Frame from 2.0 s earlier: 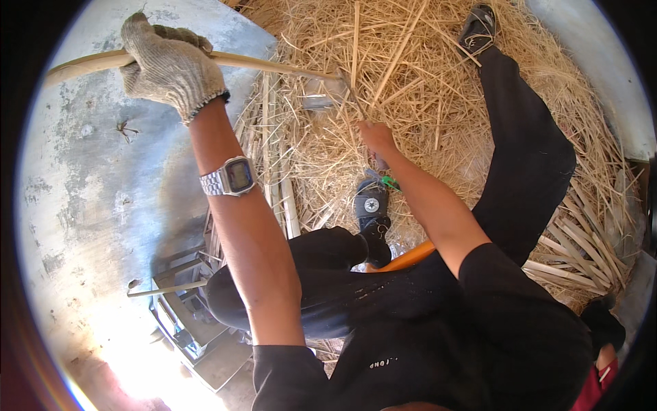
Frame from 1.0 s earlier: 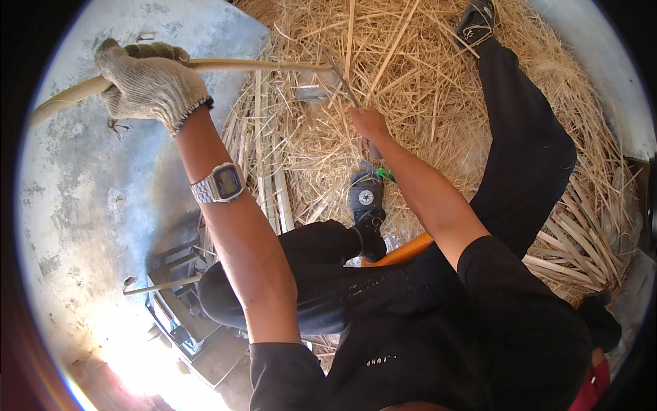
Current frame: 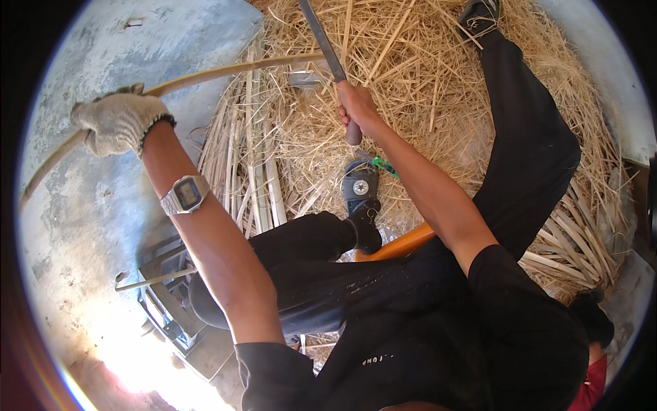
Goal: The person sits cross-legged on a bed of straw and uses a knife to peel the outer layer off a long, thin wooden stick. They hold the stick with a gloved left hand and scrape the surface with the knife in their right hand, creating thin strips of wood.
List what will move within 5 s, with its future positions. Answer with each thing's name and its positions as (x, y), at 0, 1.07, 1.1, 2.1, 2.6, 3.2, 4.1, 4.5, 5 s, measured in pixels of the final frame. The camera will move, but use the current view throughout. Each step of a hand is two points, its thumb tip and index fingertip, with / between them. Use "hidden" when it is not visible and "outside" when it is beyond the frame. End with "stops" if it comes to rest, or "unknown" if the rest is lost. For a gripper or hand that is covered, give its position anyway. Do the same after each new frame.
long thin wooden stick: (164, 88) (159, 95) (157, 96) (165, 66) (151, 122) (93, 196) (101, 186) (68, 174) (113, 38)
machete with wooden handle: (336, 67) (318, 86) (327, 85) (357, 86) (366, 85) stops
left hand: (86, 114)/(99, 108) (83, 111)/(101, 112) (83, 112)/(101, 113) (87, 73)/(103, 73) unknown
right hand: (342, 86)/(343, 104) (324, 103)/(332, 119) (326, 99)/(334, 113) (359, 101)/(370, 109) (364, 57)/(354, 75) (328, 81)/(316, 70) (359, 77)/(365, 65) (279, 145)/(276, 147) (266, 143)/(263, 148)

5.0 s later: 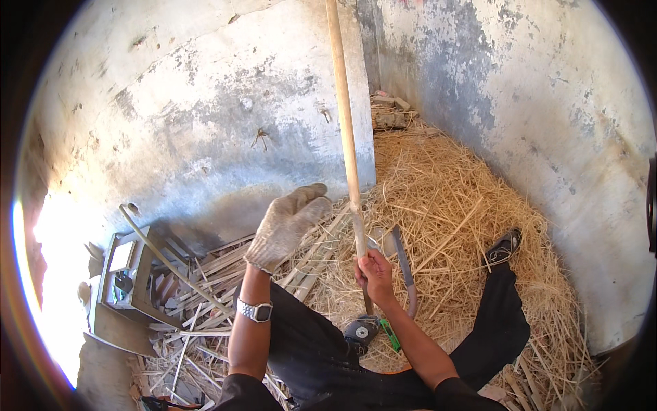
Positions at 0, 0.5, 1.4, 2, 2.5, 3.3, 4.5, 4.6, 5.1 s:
long thin wooden stick: (346, 134) (318, 164) (294, 144) (368, 40) (553, 53) (363, 247) (296, 249) (283, 250) (329, 280)
green utility knife: (389, 332) (389, 332) (397, 322) (469, 224) hidden (370, 301) (366, 308) (361, 311) (367, 324)
left hand: (323, 197)/(322, 190) (330, 198)/(331, 191) (311, 202)/(314, 190) (339, 223)/(336, 199) (358, 297)/(366, 261) (324, 322)/(351, 329) (290, 253)/(310, 261) (285, 236)/(302, 242) (316, 313)/(328, 316)
right hand: (362, 255)/(355, 257) (352, 253)/(343, 246) (393, 319)/(397, 317) (450, 215)/(451, 215) (473, 152)/(406, 90) (355, 284)/(351, 265) (382, 296)/(382, 296) (383, 295)/(383, 295) (377, 317)/(379, 307)

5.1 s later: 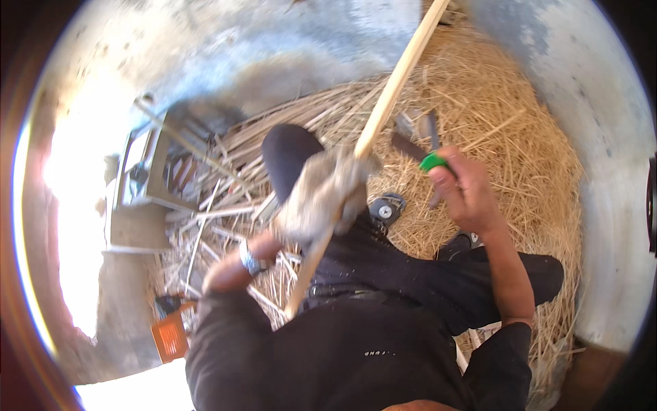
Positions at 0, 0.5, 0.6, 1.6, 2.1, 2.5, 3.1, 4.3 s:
long thin wooden stick: (378, 121) (404, 131) (406, 130) (413, 134) (406, 117) (420, 126) (424, 121) (423, 117)
green utility knife: (433, 162) (391, 208) (391, 209) (408, 189) (443, 166) (410, 175) (407, 178) (414, 173)
left hand: (359, 156)/(369, 168) (362, 203)/(374, 205) (364, 205)/(376, 206) (366, 198)/(380, 218) (359, 193)/(374, 213) (361, 196)/(376, 217) (372, 197)/(374, 200) (366, 201)/(364, 228)
right hand: (428, 174)/(427, 167) (380, 228)/(400, 201) (380, 226)/(402, 200) (406, 185)/(424, 177) (441, 171)/(448, 167) (405, 181)/(425, 177) (403, 191)/(417, 181) (406, 182)/(428, 174)

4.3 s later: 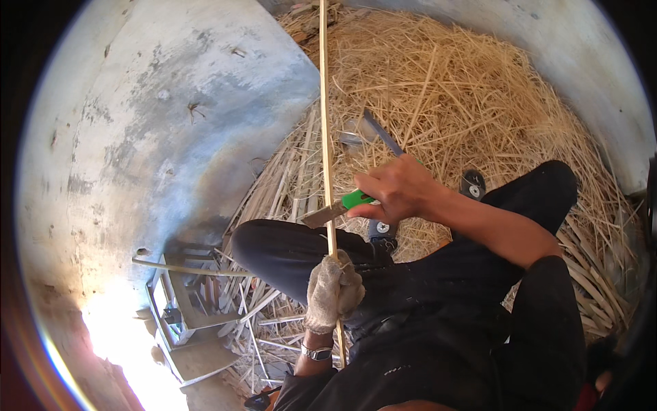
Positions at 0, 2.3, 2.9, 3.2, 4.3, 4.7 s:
long thin wooden stick: (325, 149) (372, 167) (327, 161) (369, 159) (343, 154) (350, 153)
green utility knife: (354, 199) (409, 48) (351, 204) (425, 47) (397, 114) (365, 211)
left hand: (325, 255)/(341, 274) (355, 264)/(368, 282) (331, 242)/(344, 257) (353, 265)/(361, 282) (353, 259)/(355, 267) (341, 256)/(357, 271)
right hand: (350, 214)/(369, 189) (396, 73)/(407, 88) (350, 217)/(372, 195) (419, 54)/(427, 78) (398, 123)/(403, 134) (362, 231)/(378, 205)

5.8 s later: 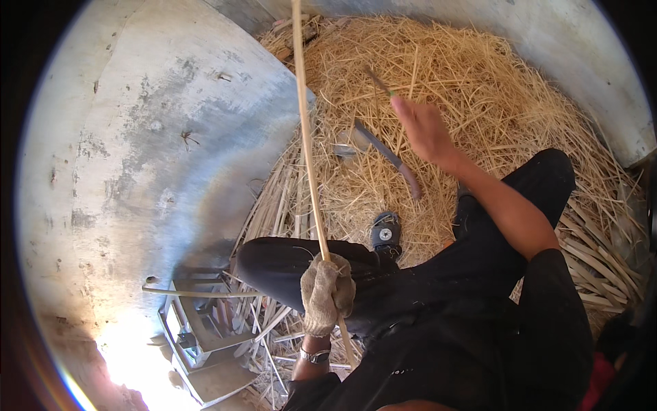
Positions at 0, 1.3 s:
long thin wooden stick: (308, 154) (358, 127)
green utility knife: (393, 97) (433, 58)
left hand: (325, 260)/(344, 270) (365, 263)/(371, 266)
right hand: (393, 101)/(404, 126) (421, 50)/(406, 86)

